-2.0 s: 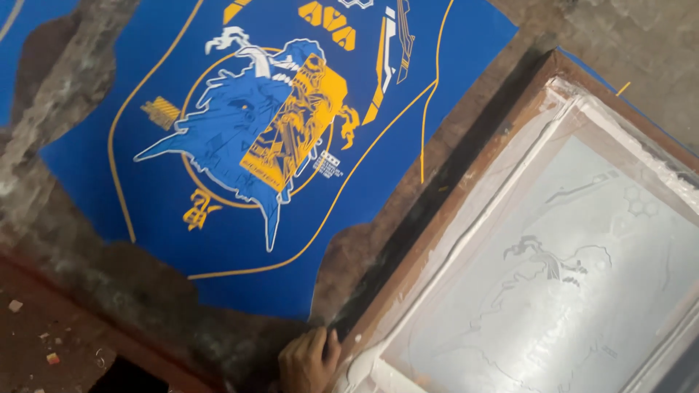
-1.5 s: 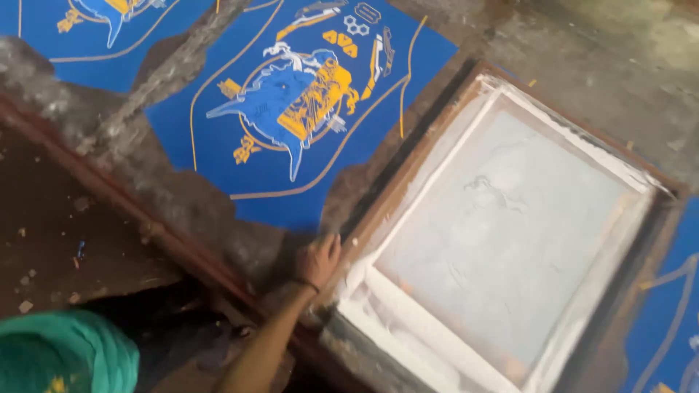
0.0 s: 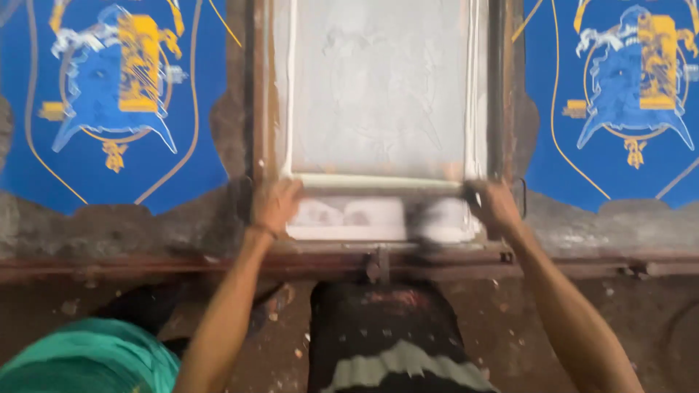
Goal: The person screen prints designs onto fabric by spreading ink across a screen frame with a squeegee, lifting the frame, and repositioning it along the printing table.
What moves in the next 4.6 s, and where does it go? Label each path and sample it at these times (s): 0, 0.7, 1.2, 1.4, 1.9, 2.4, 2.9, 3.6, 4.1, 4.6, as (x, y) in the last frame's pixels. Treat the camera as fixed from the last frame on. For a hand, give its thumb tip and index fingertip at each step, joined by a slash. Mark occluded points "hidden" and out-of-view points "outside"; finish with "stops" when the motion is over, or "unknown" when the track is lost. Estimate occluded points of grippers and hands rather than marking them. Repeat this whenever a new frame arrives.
long squeegee: (380, 189) (387, 149) (394, 167) (394, 44) outside (392, 145) outside (395, 30) (401, 179) (405, 233)
left hand: (307, 196)/(299, 185) (314, 163)/(302, 149) (317, 172)/(308, 158) (314, 56)/(306, 46) outside (311, 160)/(305, 143) outside (314, 44)/(301, 36) (326, 187)/(317, 175) (322, 238)/(316, 220)
right hand: (468, 197)/(462, 191) (475, 160)/(467, 155) (484, 176)/(475, 165) (484, 62)/(476, 56) outside (482, 161)/(472, 143) outside (476, 45)/(475, 39) (492, 184)/(482, 173) (487, 233)/(477, 220)

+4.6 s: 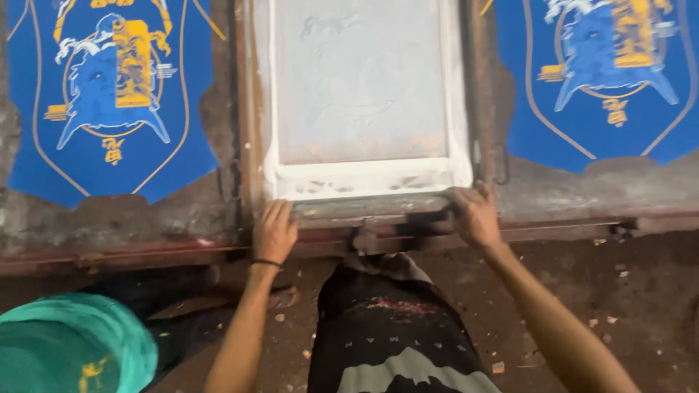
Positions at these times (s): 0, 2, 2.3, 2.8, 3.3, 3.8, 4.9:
wooden screen printing frame: (366, 93) (341, 84) (352, 91) (362, 83) (362, 90) (365, 64) (365, 64)
long squeegee: (371, 206) (363, 221) (363, 221) (363, 221) (363, 221) (363, 221) outside
left hand: (297, 220)/(290, 202) (224, 185)/(231, 192) (220, 175)/(223, 184) (227, 164)/(230, 173) (227, 170)/(230, 183) (248, 189)/(244, 188) outside
right hand: (454, 206)/(444, 194) (520, 129)/(514, 146) (503, 148)/(501, 164) (504, 155)/(503, 165) (497, 152)/(498, 163) (452, 218)/(459, 193) outside

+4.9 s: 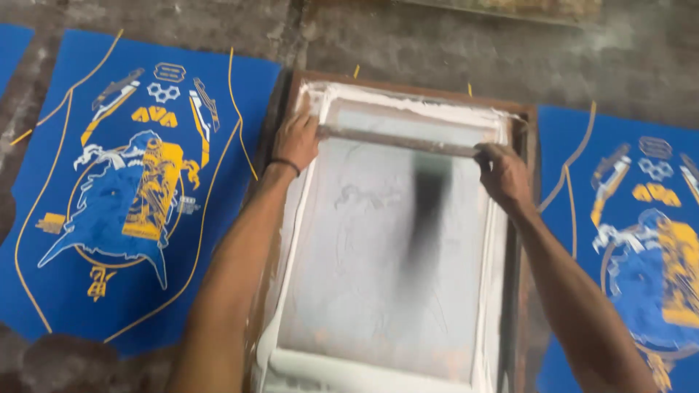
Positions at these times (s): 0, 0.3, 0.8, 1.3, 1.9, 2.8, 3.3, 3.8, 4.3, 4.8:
long squeegee: (399, 142) (394, 90) (372, 209) (383, 274) (434, 120) (453, 256) (383, 264) (394, 372) (386, 332) (394, 290)
left hand: (314, 135)/(314, 126) (318, 97)/(310, 87) (300, 258)/(284, 254) (349, 354)/(335, 360) (352, 138)/(346, 136) (408, 192)/(415, 184) (317, 191)/(316, 186) (306, 360)/(298, 351) (299, 321)/(306, 299) (312, 284)/(313, 263)
right hand: (479, 156)/(476, 150) (465, 103)/(465, 100) (441, 172)/(429, 169) (417, 198)/(404, 199) (509, 117)/(509, 115) (498, 349)/(509, 352) (449, 337)/(458, 332) (488, 371)/(482, 355) (479, 349)/(468, 330) (488, 314)/(477, 294)

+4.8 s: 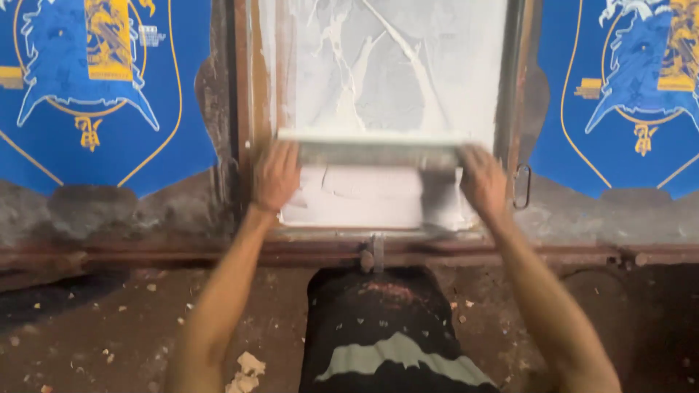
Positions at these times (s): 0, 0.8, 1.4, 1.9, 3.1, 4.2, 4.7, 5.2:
long squeegee: (377, 153) outside (386, 104) (380, 164) (372, 123) (370, 249) (373, 255) (373, 255)
left hand: (298, 164)/(295, 142) outside (305, 104)/(295, 92) (296, 162)/(286, 154) (289, 127)/(282, 111) (309, 273)/(292, 251) (232, 212)/(227, 214) (214, 178)/(219, 186)
right hand: (466, 171)/(456, 152) outside (480, 104)/(473, 97) (479, 170)/(466, 158) (469, 136)/(460, 124) (460, 267)/(452, 244) (518, 221)/(536, 209) (515, 191)/(513, 201)

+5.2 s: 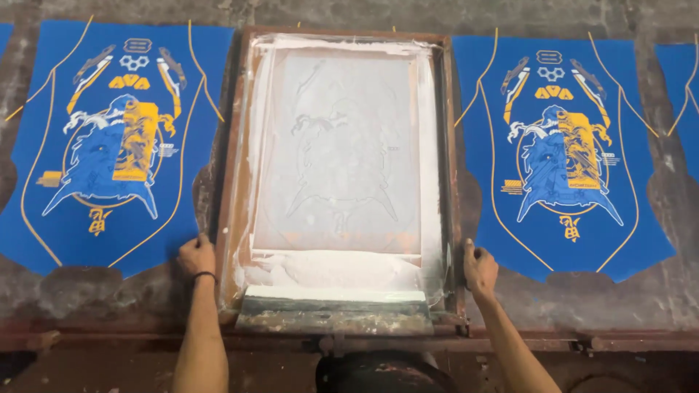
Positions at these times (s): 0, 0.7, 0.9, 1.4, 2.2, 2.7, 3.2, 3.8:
long squeegee: (333, 317) (333, 317) (333, 317) (333, 317) (333, 317) (356, 287) (362, 306) (343, 248)
left hand: (201, 235)/(205, 245) (197, 223)/(204, 232) (202, 212)/(210, 223) (199, 223)/(201, 232) (213, 231)/(206, 231) (295, 302)/(279, 278) (277, 305)/(269, 300) (271, 259)/(264, 237)
right hand: (469, 242)/(473, 255) (489, 201)/(486, 211) (487, 206)/(484, 223) (468, 230)/(468, 244) (453, 259)/(466, 249) (436, 296)/(428, 277) (444, 305)/(437, 292) (422, 254)/(414, 239)

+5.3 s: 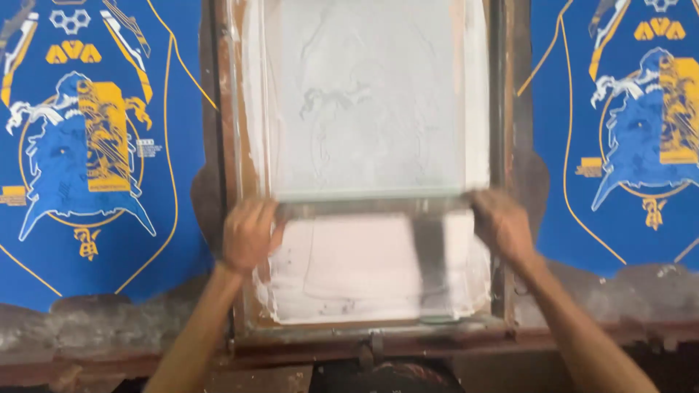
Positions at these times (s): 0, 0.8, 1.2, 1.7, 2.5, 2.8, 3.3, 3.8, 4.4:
wooden screen printing frame: (369, 147) (369, 147) (369, 147) (369, 147) (369, 147) (369, 147) (369, 147) (369, 147) (376, 176)
long squeegee: (374, 204) (369, 50) (366, 229) (365, 133) (363, 102) (360, 251) (366, 305) (379, 338) (392, 331)
left hand: (282, 220)/(273, 205) (281, 56)/(267, 48) (278, 247)/(263, 228) (270, 149)/(260, 130) (280, 113)/(264, 104) (281, 263)/(264, 248) (278, 331)/(267, 317) (280, 332)/(271, 334) (228, 253)/(231, 268)
right hand: (480, 207)/(467, 198) (464, 53)/(462, 50) (475, 233)/(462, 219) (478, 140)/(469, 129) (466, 104)/(462, 99) (467, 251)/(455, 239) (475, 317)/(460, 305) (473, 352)/(481, 325) (541, 252)/(542, 253)

